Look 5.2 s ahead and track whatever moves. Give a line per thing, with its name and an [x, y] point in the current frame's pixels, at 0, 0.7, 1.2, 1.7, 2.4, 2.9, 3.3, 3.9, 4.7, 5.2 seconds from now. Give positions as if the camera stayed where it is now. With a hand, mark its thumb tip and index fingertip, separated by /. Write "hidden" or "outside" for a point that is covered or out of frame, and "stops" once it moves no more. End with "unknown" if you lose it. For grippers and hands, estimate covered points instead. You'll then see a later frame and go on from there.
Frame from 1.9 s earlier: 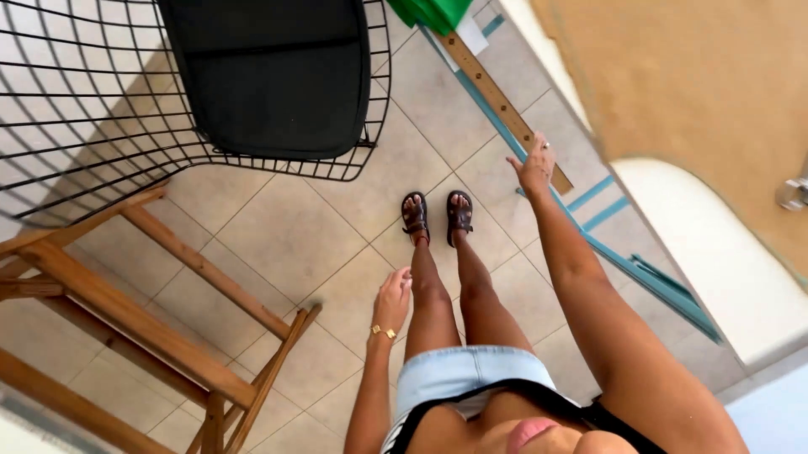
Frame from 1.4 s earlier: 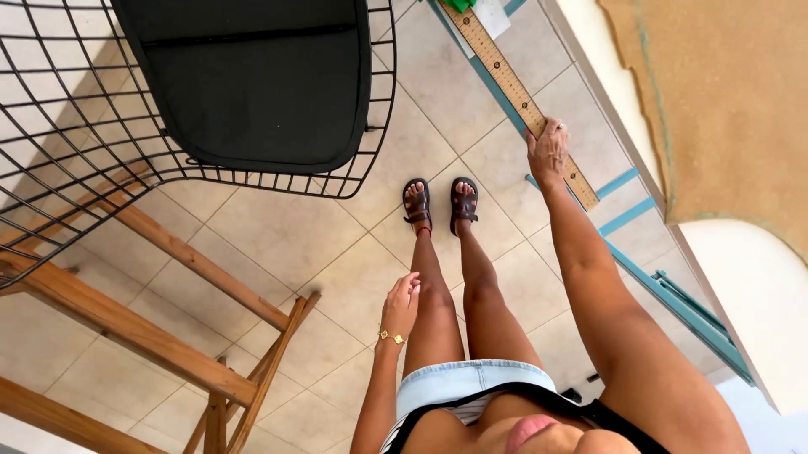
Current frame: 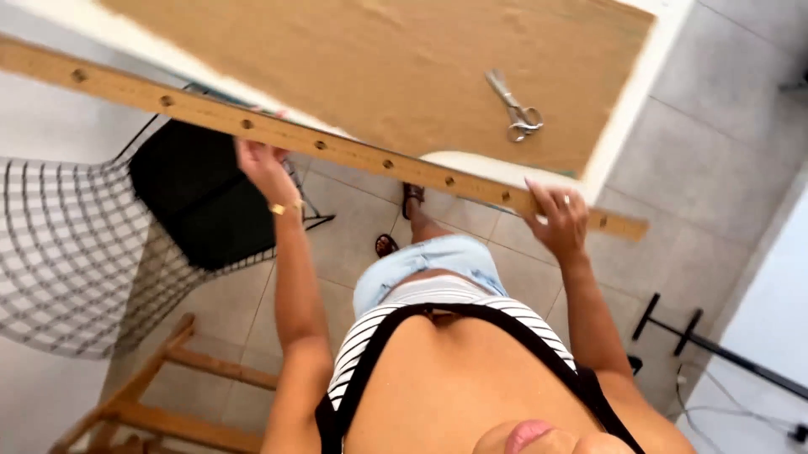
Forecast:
long wooden ruler: [297, 139] outside outside outside [416, 25] [424, 18] [370, 12] outside outside outside
left hand: [260, 131]/[257, 119] outside outside outside outside outside outside outside outside outside
right hand: [519, 208]/[528, 181] [519, 44]/[523, 6] [510, 10]/outside [508, 11]/outside [517, 23]/outside [529, 2]/outside outside outside outside outside

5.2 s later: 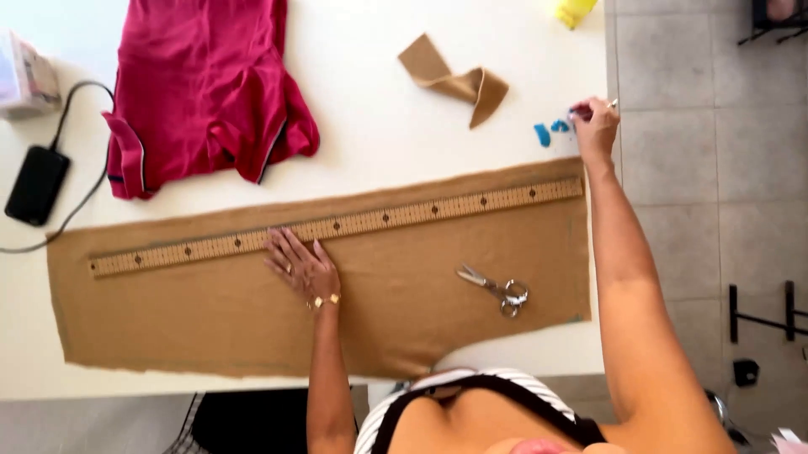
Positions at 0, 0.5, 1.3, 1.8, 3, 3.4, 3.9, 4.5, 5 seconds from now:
long wooden ruler: [331, 228] [336, 223] [279, 227] [278, 228] [327, 224] stops
small piece of blue tailor's chalk: [573, 116] hidden hidden hidden [401, 195] [402, 204] hidden hidden hidden
left hand: [315, 241]/[282, 228] [321, 235]/[294, 223] [337, 240]/[329, 220] [345, 234]/[329, 216] [388, 239]/[376, 210] [406, 234]/[400, 208] [417, 240]/[407, 208] [444, 244]/[436, 211] [472, 240]/[456, 207]

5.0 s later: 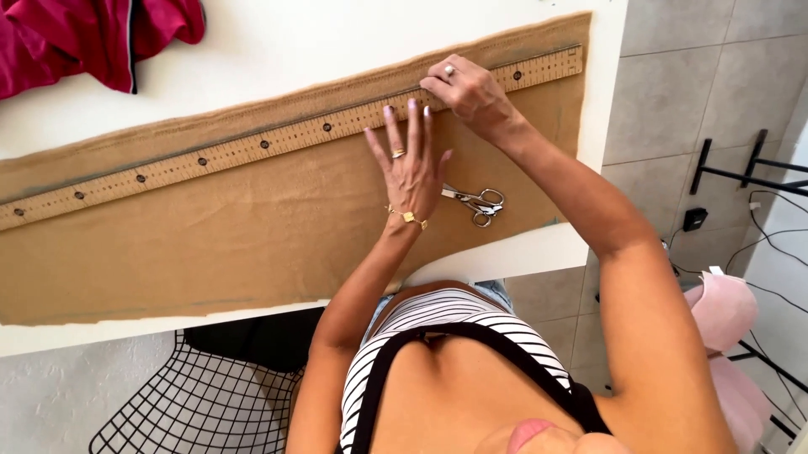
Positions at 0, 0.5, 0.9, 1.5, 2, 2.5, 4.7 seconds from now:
long wooden ruler: [255, 148] [252, 147] [255, 147] [257, 148] [312, 133] [310, 130] outside
small piece of blue tailor's chalk: hidden hidden hidden hidden [562, 47] [543, 49] hidden
left hand: [450, 147]/[428, 107] [466, 139]/[452, 96] [483, 138]/[471, 93] [494, 135]/[490, 91] [491, 136]/[490, 91] [492, 136]/[490, 91] [301, 2]/outside
right hand: [437, 77]/[426, 77] [477, 67]/[479, 68] [492, 57]/[487, 58] [479, 70]/[476, 67] [566, 36]/[572, 43] [553, 40]/[551, 41] unknown

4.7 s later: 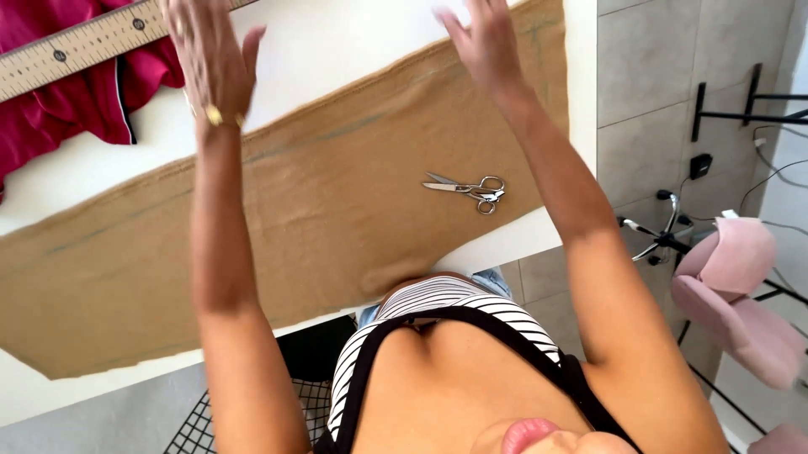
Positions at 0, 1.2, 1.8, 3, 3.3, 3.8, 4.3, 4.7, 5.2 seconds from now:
silver metal scissors: [467, 189] [469, 232] [522, 178] [574, 208] [573, 210] [570, 211] [572, 203] [571, 199] [570, 196]
large tan fabric piece: [297, 214] [297, 214] [297, 214] [360, 222] [363, 225] [368, 227] stops
left hand: [259, 26]/outside [386, 290]/[375, 282] [419, 288]/[421, 280] [553, 182]/[553, 205] [559, 184]/[554, 210] [559, 183]/[552, 213] [557, 182]/[549, 207] stops

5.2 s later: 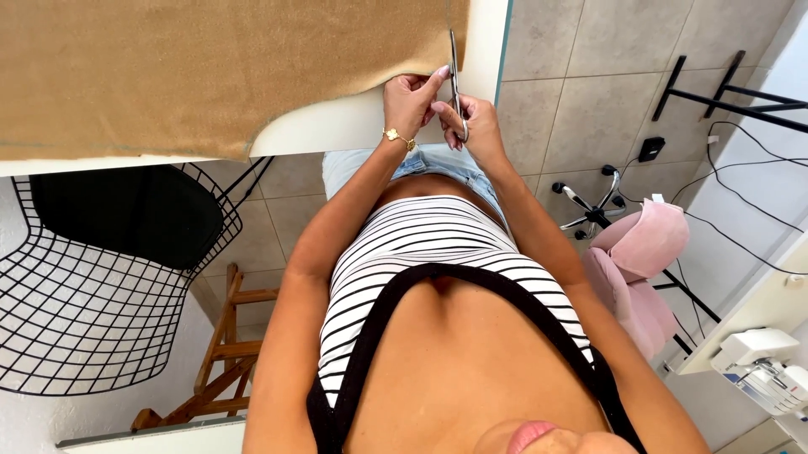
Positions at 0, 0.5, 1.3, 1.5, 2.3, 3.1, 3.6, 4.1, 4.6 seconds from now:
silver metal scissors: [456, 84] [456, 74] [454, 55] [453, 50] [457, 41] [456, 22] [456, 10] outside outside
large tan fabric piece: [183, 61] [177, 60] [162, 18] [166, 19] [148, 2] stops
left hand: [447, 67]/[437, 94] [448, 66]/[440, 92] [434, 65]/[427, 90] [434, 66]/[424, 93] [461, 105]/[463, 67] [460, 110]/[462, 75] stops
right hand: [432, 102]/[448, 123] [430, 91]/[447, 114] [427, 65]/[441, 95] [425, 64]/[440, 95] [427, 54]/[442, 81] [423, 38]/[445, 72] [423, 28]/[444, 59] [421, 9]/[444, 44] outside/[443, 31]

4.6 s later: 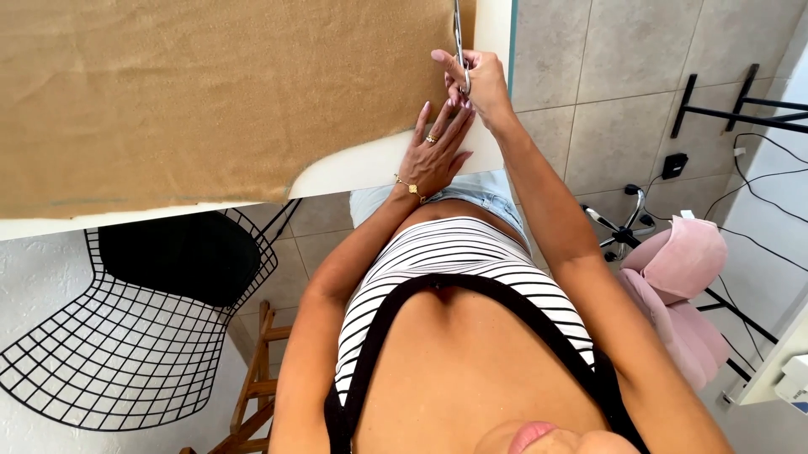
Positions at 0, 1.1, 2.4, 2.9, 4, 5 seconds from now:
silver metal scissors: [460, 37] [459, 22] [465, 8] [467, 2] outside outside
left hand: [472, 147]/[473, 113] [471, 147]/[474, 113] [472, 148]/[477, 122] [471, 149]/[477, 127] [472, 152]/[478, 135] [469, 152]/[476, 140]
right hand: [430, 53]/[451, 80] [430, 30]/[451, 57] [431, 10]/[455, 40] outside/[456, 26] outside/[456, 1] outside

